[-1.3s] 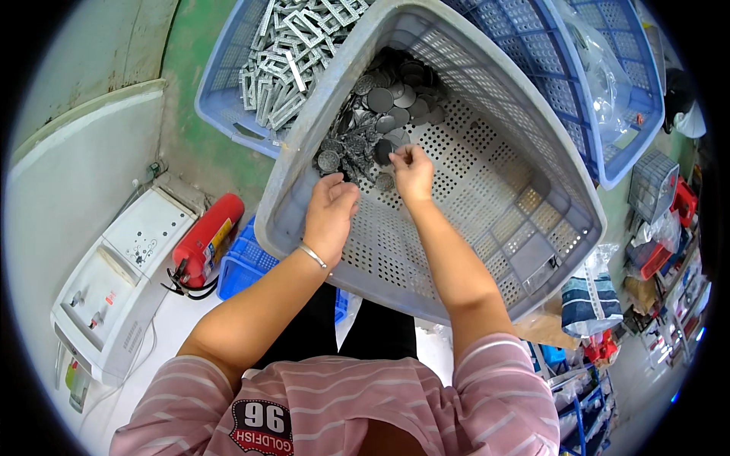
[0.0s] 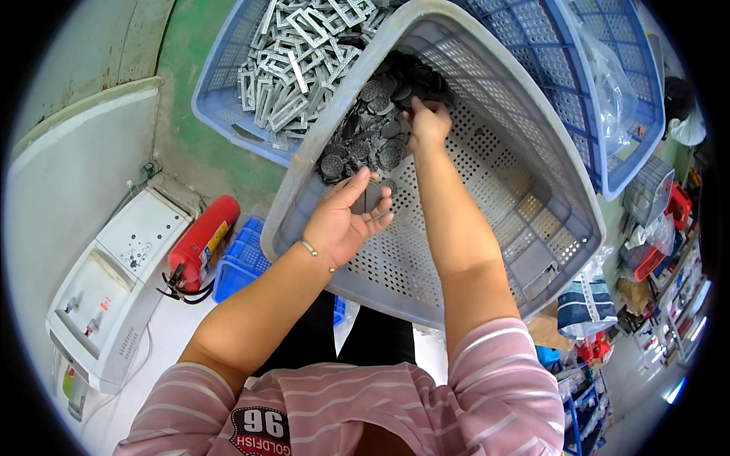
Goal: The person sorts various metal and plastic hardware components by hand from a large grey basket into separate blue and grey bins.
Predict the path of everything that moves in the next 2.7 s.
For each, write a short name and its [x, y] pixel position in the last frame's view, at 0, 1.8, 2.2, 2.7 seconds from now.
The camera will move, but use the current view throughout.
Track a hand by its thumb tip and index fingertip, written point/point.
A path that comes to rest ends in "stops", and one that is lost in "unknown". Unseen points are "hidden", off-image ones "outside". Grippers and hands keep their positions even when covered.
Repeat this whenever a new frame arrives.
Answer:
handful of dark grey round discs: [367, 197] [535, 5] outside [522, 5]
left hand: [358, 171]/[372, 178] [347, 104]/[340, 70] stops
right hand: [414, 100]/[420, 102] [527, 9]/[541, 5] [516, 2]/outside [519, 16]/[524, 14]

